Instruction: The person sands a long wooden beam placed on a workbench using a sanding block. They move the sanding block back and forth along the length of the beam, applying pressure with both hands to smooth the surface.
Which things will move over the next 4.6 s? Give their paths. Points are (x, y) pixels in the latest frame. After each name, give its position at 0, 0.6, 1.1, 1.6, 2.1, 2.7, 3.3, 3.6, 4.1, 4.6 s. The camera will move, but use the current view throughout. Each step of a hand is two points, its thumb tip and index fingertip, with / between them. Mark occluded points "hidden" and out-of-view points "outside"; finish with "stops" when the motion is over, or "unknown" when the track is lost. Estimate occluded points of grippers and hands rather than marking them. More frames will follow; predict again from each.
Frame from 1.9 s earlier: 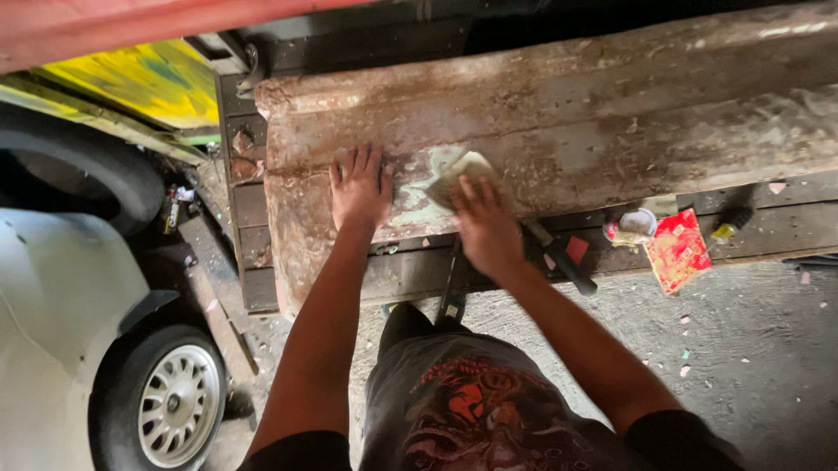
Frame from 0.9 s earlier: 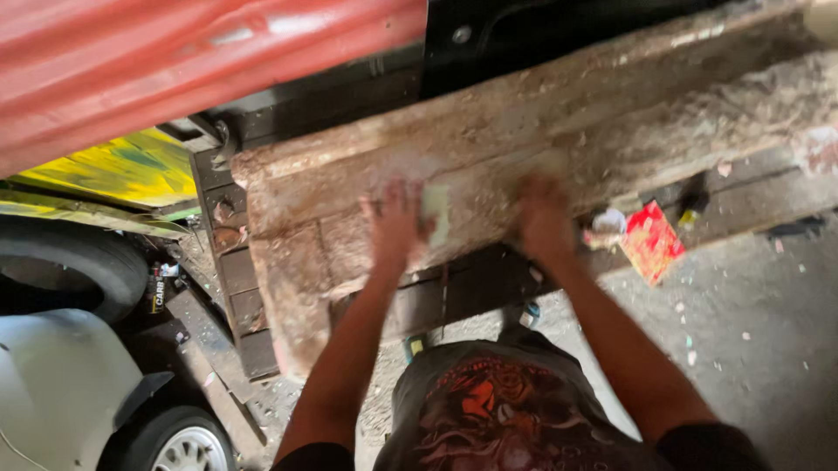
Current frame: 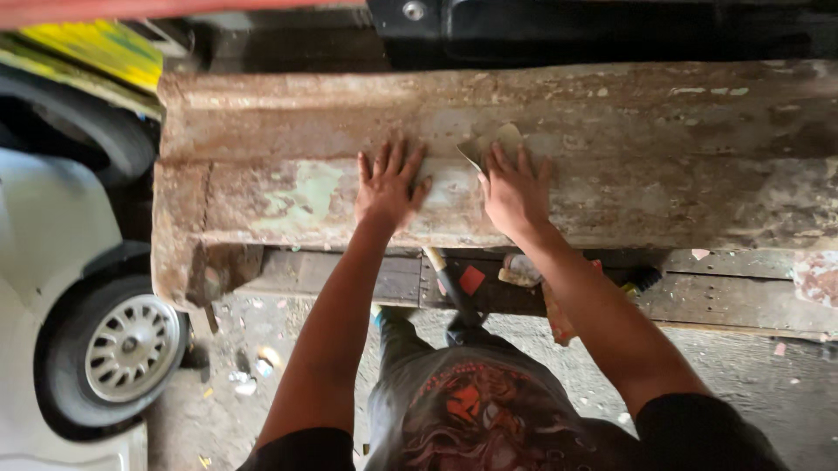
gray-green folded sandpaper: (495, 152) (490, 152) (495, 181) (545, 187) (528, 181) (466, 165) (439, 189) (539, 145) (524, 117) (495, 119)
left hand: (429, 183)/(421, 143) (430, 178)/(413, 144) (437, 177)/(429, 148) (418, 193)/(411, 153) (391, 184)/(388, 150) (386, 179)/(381, 150) (385, 178)/(377, 147) (388, 178)/(374, 137) (347, 155)/(335, 128) (341, 154)/(332, 122)
right hand: (482, 182)/(491, 154) (470, 184)/(482, 154) (476, 216)/(479, 179) (522, 215)/(530, 187) (497, 195)/(506, 166) (440, 188)/(442, 159) (426, 226)/(430, 197) (518, 150)/(526, 133) (503, 136)/(505, 112) (477, 134)/(480, 125)

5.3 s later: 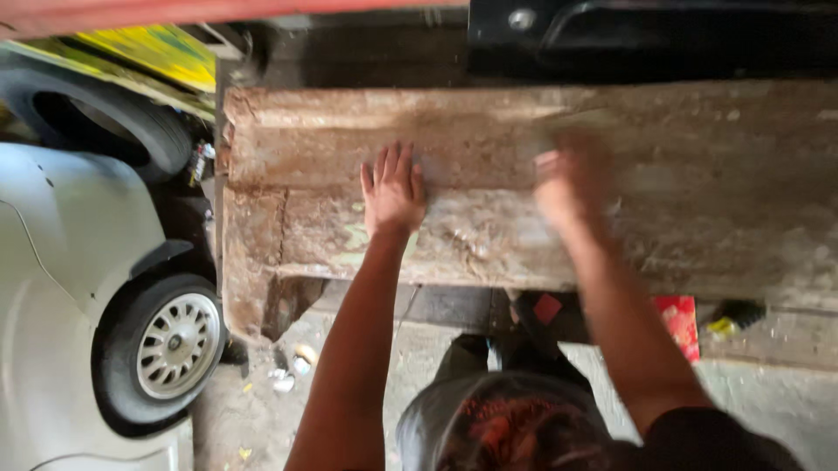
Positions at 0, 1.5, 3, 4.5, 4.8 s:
gray-green folded sandpaper: (574, 139) (454, 155) (621, 128) (729, 133) (585, 118)
left hand: (419, 173)/(409, 145) (383, 158)/(376, 116) (439, 160)/(417, 115) (476, 158)/(460, 116) (472, 152)/(461, 113)
right hand: (561, 169)/(558, 157) (448, 183)/(442, 175) (594, 167)/(589, 150) (702, 152)/(704, 139) (590, 154)/(597, 144)

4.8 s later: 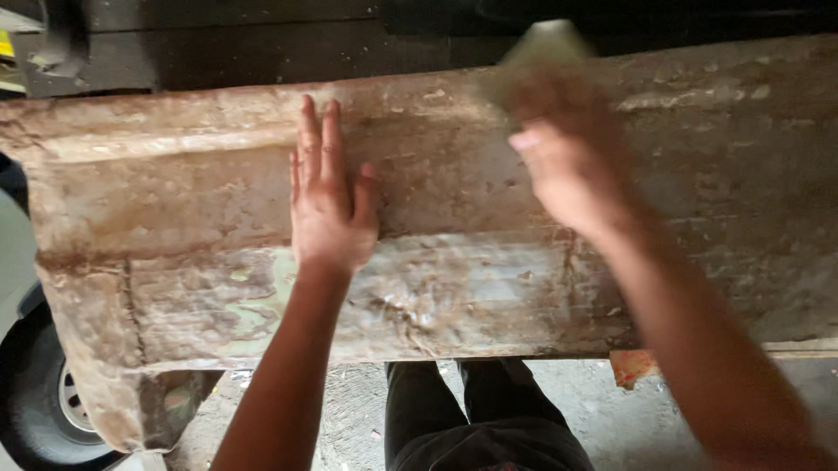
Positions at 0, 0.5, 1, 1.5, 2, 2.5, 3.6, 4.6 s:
gray-green folded sandpaper: (540, 71) (450, 131) (495, 173) (579, 243) (746, 248) (706, 222) (639, 134) (411, 112)
left hand: (360, 163)/(327, 99) (361, 176)/(336, 118) (365, 180)/(342, 130) (366, 194)/(350, 146) (347, 262)/(338, 209) (336, 251)/(331, 212) (282, 212)/(255, 148) (312, 206)/(270, 135)
right hand: (553, 131)/(561, 110) (456, 197)/(443, 176) (492, 231)/(475, 214) (556, 292)/(557, 273) (703, 260)/(723, 237) (659, 244)/(671, 212) (597, 160)/(606, 165) (436, 173)/(429, 148)

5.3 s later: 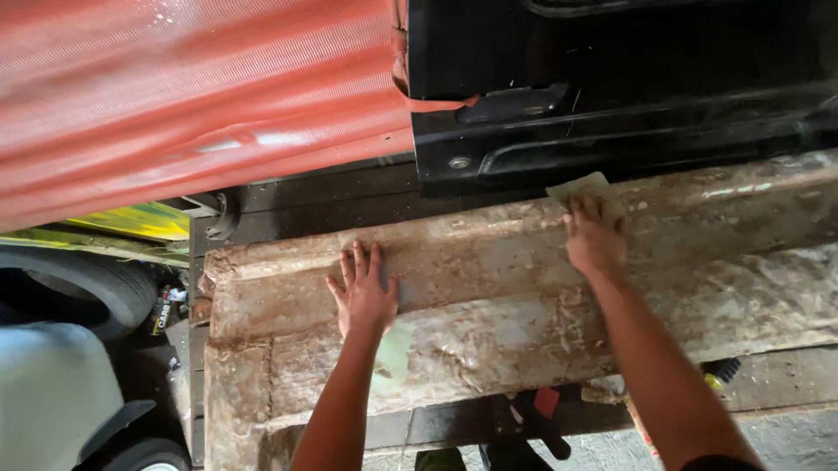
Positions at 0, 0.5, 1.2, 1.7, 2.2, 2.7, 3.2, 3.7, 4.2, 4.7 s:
gray-green folded sandpaper: (583, 198) (591, 212) (573, 223) (619, 252) (573, 293) (523, 323) (525, 324) (556, 303) (550, 283) (547, 264)
left hand: (392, 275)/(371, 241) (389, 273)/(368, 241) (391, 277)/(368, 247) (392, 279)/(372, 251) (393, 291)/(373, 266) (395, 293)/(382, 270) (405, 314)/(393, 284) (414, 320)/(398, 284) (456, 299)/(431, 265) (449, 301)/(426, 270)
right hand: (564, 217)/(565, 192) (571, 233)/(583, 214) (567, 251)/(562, 244) (598, 265)/(594, 248) (548, 320)/(552, 293) (509, 343)/(511, 326) (514, 355)/(506, 328) (548, 344)/(542, 317) (544, 316)/(537, 290) (536, 301)/(539, 270)

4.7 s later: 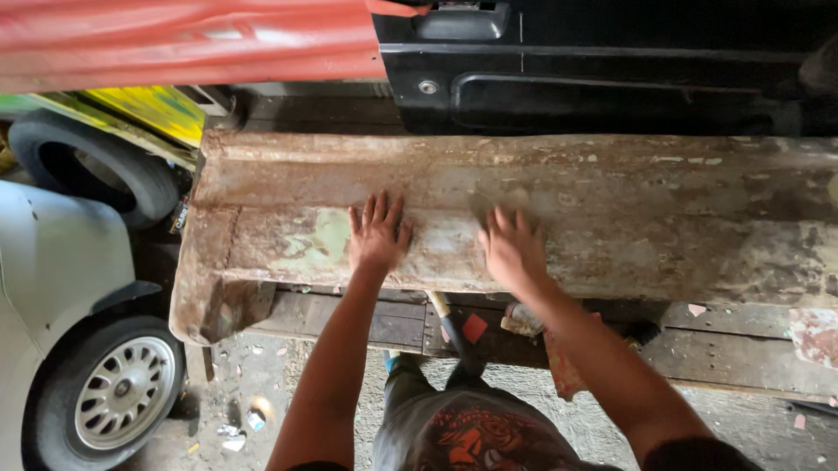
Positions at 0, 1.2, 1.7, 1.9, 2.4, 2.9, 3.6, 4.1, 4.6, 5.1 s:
gray-green folded sandpaper: (500, 212) (489, 241) (527, 204) (453, 237) (473, 246) (476, 243) (531, 200) (516, 201) (524, 181) (585, 167)
left hand: (409, 225)/(398, 195) (411, 222)/(399, 195) (411, 222)/(399, 195) (410, 222)/(399, 193) (412, 222)/(401, 193) (412, 222)/(399, 196) (410, 222)/(398, 196) (405, 223)/(400, 198) (409, 223)/(400, 197) (397, 190)/(383, 155)
right hand: (481, 240)/(494, 217) (464, 262)/(472, 227) (493, 198)/(500, 226) (444, 257)/(462, 267) (446, 258)/(460, 269) (463, 243)/(474, 259) (499, 192)/(505, 213) (492, 197)/(497, 223) (506, 170)/(515, 186) (543, 165)/(538, 161)

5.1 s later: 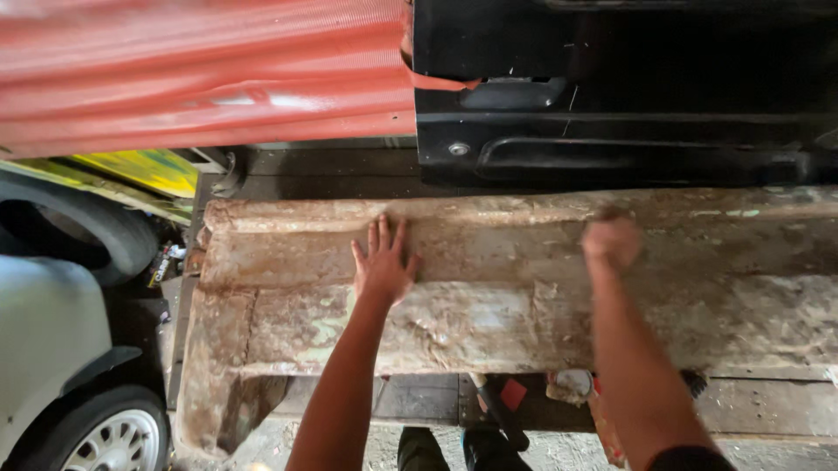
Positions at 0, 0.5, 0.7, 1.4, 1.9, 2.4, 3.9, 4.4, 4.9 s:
gray-green folded sandpaper: (610, 220) (566, 198) (479, 209) (483, 218) (453, 230) (471, 223) (499, 207) (474, 244) (443, 258)
left hand: (421, 256)/(402, 219) (419, 242)/(397, 202) (421, 245)/(402, 203) (425, 245)/(407, 203) (422, 248)/(406, 208) (413, 245)/(406, 204) (393, 251)/(377, 208) (397, 274)/(392, 238) (389, 286)/(383, 252)
right hand: (566, 218)/(560, 214) (541, 196)/(544, 202) (453, 217)/(451, 218) (459, 227)/(458, 227) (438, 246)/(440, 247) (453, 233)/(463, 234) (482, 223)/(489, 227) (458, 248)/(464, 255) (432, 266)/(430, 267)

